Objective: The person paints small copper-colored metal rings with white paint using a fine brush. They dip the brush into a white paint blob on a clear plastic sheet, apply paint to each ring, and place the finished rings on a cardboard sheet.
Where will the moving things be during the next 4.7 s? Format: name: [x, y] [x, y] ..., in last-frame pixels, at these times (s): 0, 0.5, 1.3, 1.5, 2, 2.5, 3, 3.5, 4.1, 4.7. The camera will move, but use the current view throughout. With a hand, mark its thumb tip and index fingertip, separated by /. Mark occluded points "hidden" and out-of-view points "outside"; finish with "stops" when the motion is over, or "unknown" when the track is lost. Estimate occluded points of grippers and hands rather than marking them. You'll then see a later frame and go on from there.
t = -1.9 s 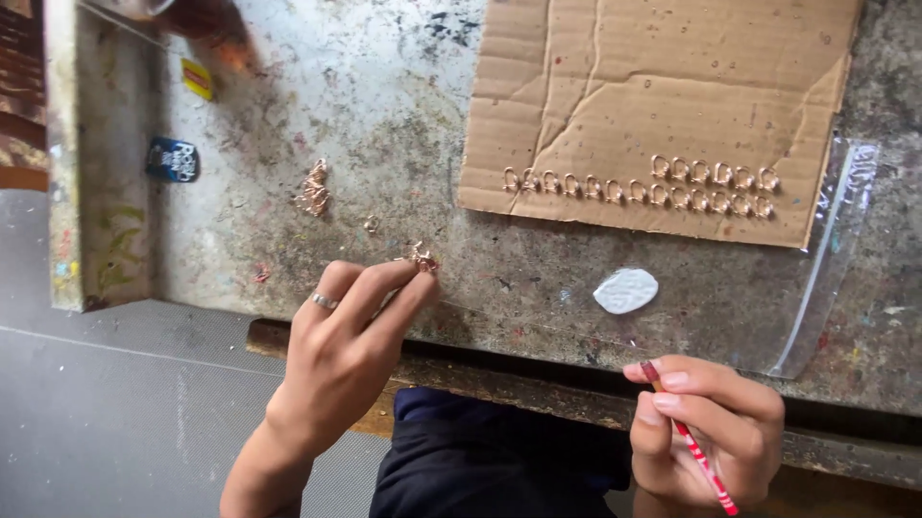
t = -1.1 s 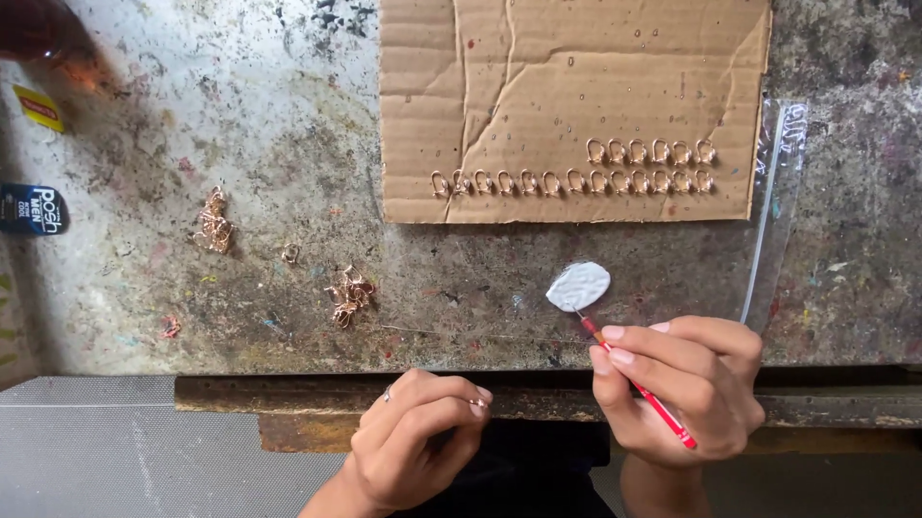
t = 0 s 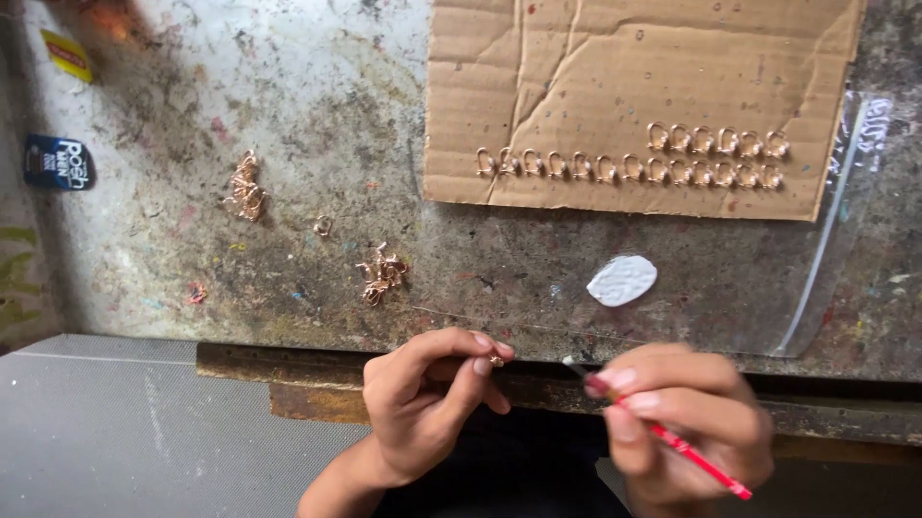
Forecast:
red fine paintbrush: [666, 436] [589, 423] [581, 416] stops
right hand: [621, 407]/[648, 400] [524, 375]/[544, 387] [524, 377]/[542, 380] [525, 378]/[541, 379] [526, 378]/[542, 380] [528, 379]/[544, 380] [522, 380]/[535, 379] stops

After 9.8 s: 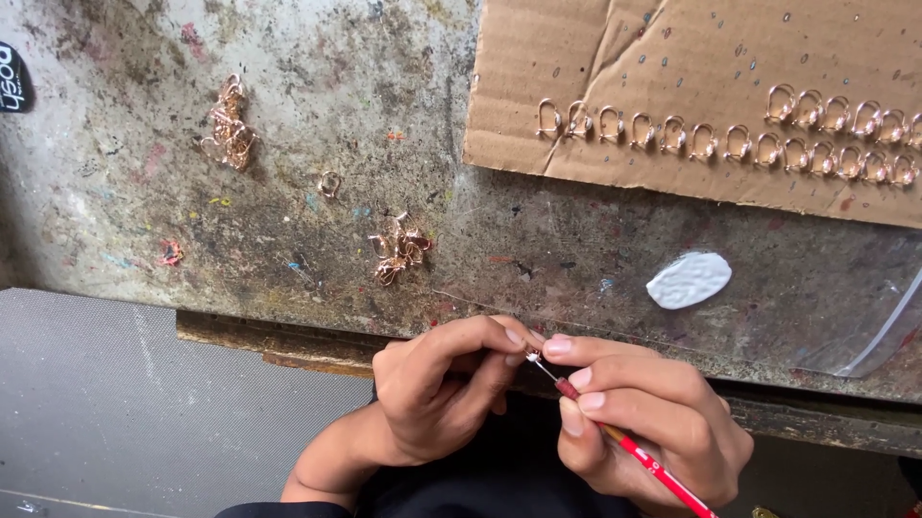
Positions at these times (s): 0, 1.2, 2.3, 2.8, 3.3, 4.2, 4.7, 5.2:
red fine paintbrush: [628, 443] [626, 441] [632, 438] [634, 441] [635, 440] [644, 443] [694, 487] [730, 498]
small copper ring: [533, 355] [537, 352] [539, 354] [537, 353] [536, 353] [538, 364] [551, 387] [567, 452]
left hand: [509, 347]/[509, 342] [515, 351]/[514, 340] [516, 352]/[515, 341] [514, 349]/[513, 340] [514, 351]/[513, 340] [521, 358]/[523, 347] [532, 380]/[543, 376] [550, 444]/[562, 443]
right hand: [569, 401]/[594, 399] [568, 398]/[590, 393] [574, 395]/[595, 394] [572, 395]/[593, 393] [576, 398]/[598, 394] [586, 403]/[616, 401] [654, 464]/[687, 460] [672, 465]/[694, 457]

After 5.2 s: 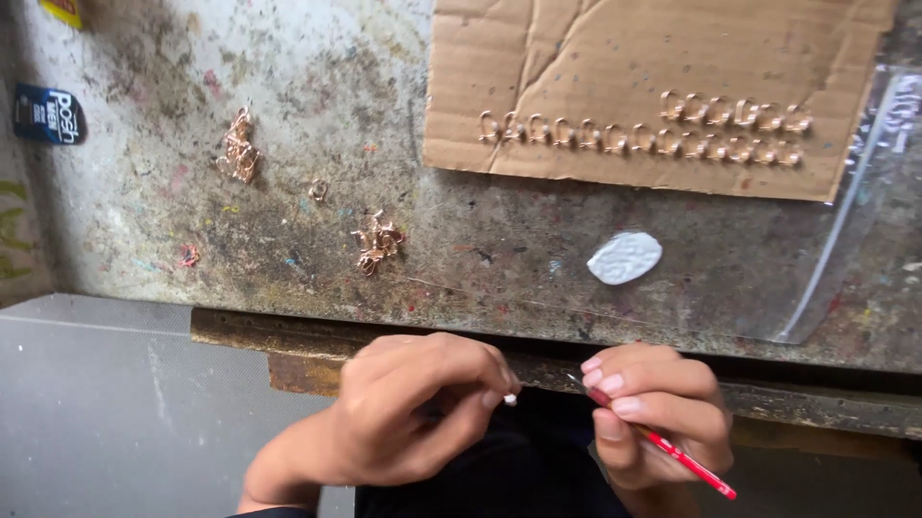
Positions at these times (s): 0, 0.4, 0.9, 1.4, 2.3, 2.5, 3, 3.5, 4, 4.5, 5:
red fine paintbrush: [657, 439] [666, 445] [673, 445] [672, 443] [663, 435] [660, 433] [659, 433] [723, 376] [696, 353] [692, 352] [684, 351]
small copper ring: [510, 397] [619, 155] [644, 107] stops
small copper ring: hidden hidden hidden hidden hidden [381, 224] [445, 307] [510, 390] [520, 360] [516, 352] [513, 350]
left hand: [492, 386]/[503, 386] [614, 117]/[607, 145] [629, 69]/[651, 87] [621, 70]/[648, 94] [398, 275]/[389, 243] [372, 253]/[380, 240] [364, 250]/[362, 259] [505, 395]/[505, 396] [507, 360]/[505, 360] [505, 348]/[501, 346] [501, 349]/[496, 344]
right hand: [608, 414]/[628, 409] [609, 414]/[628, 407] [617, 412]/[632, 408] [618, 415]/[631, 408] [611, 402]/[625, 397] [608, 398]/[623, 396] [609, 400]/[625, 395] [671, 312]/[696, 332] [658, 294]/[677, 318] [658, 296]/[673, 320] [649, 295]/[662, 319]

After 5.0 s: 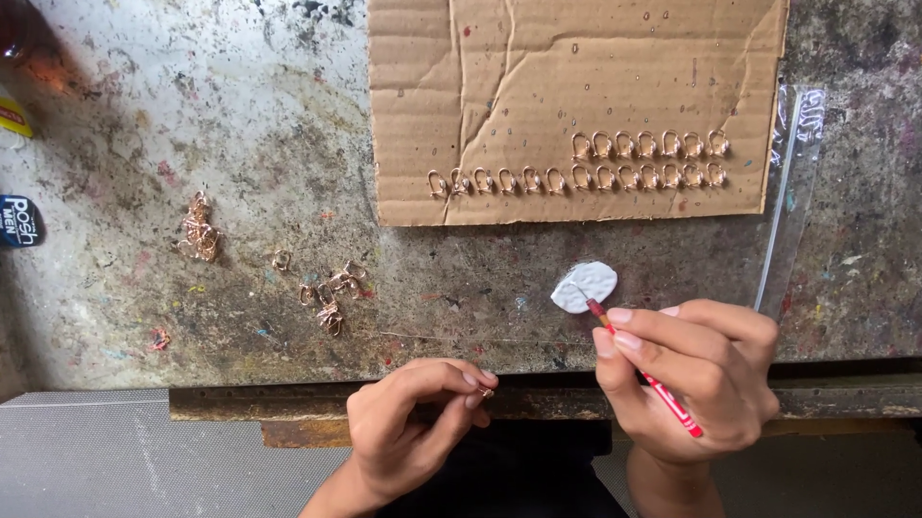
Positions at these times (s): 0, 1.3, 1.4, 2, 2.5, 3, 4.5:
red fine paintbrush: [645, 373] [657, 433] [606, 443] [551, 437] stops
small copper ring: [487, 391] [478, 389] [476, 388] [467, 382] stops
left hand: [475, 392]/[470, 388] [462, 385]/[459, 383] [464, 389]/[455, 376] [451, 377]/[451, 374] stops
right hand: [607, 321]/[621, 345] [613, 405]/[640, 403] [557, 430]/[562, 428] [499, 409]/[516, 406] stops

